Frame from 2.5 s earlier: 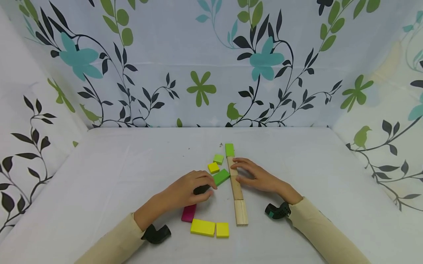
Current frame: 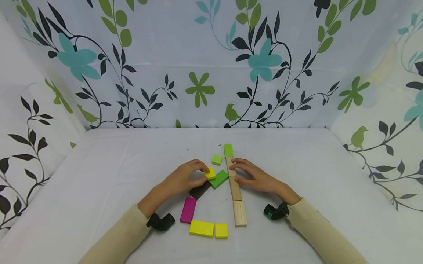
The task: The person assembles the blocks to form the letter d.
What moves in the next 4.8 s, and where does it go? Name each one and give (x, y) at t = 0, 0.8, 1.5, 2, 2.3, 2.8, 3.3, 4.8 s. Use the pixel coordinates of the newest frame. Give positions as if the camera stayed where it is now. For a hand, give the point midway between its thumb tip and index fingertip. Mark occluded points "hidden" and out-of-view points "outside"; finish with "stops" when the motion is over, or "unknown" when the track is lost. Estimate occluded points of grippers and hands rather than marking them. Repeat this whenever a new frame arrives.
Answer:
small yellow square block: (210, 174) (218, 189) (228, 210) (235, 227) (237, 232) (234, 233) stops
left hand: (204, 177) (212, 193) (222, 214) (228, 230) (229, 235) (227, 235) (227, 234) (208, 171)

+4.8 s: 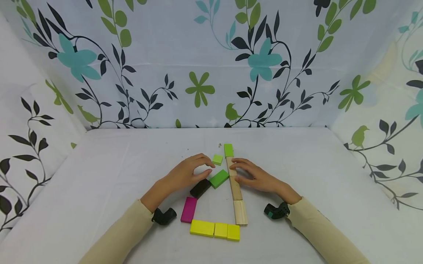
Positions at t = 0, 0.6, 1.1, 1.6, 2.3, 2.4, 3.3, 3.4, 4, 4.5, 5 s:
small light green square block: (217, 160) (217, 160) (217, 161) (217, 161) (213, 163) (212, 164) (214, 171) (214, 172) (218, 181) (226, 191) (236, 210)
left hand: (209, 170) (213, 163) (214, 162) (214, 161) (209, 164) (208, 164) (210, 173) (210, 175) (215, 184) (221, 195) (231, 211)

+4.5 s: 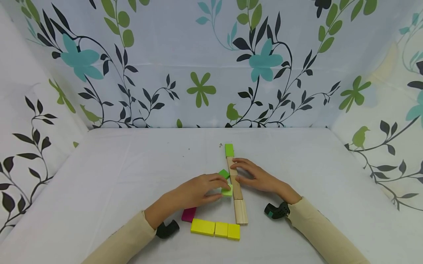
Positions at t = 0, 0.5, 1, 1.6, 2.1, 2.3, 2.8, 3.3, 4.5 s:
small light green square block: (227, 191) (237, 209) (246, 230) (247, 238) (246, 237) (246, 236) (246, 238) (246, 236) (245, 234)
left hand: (222, 194) (232, 211) (240, 232) (241, 239) (240, 238) (240, 234) stops

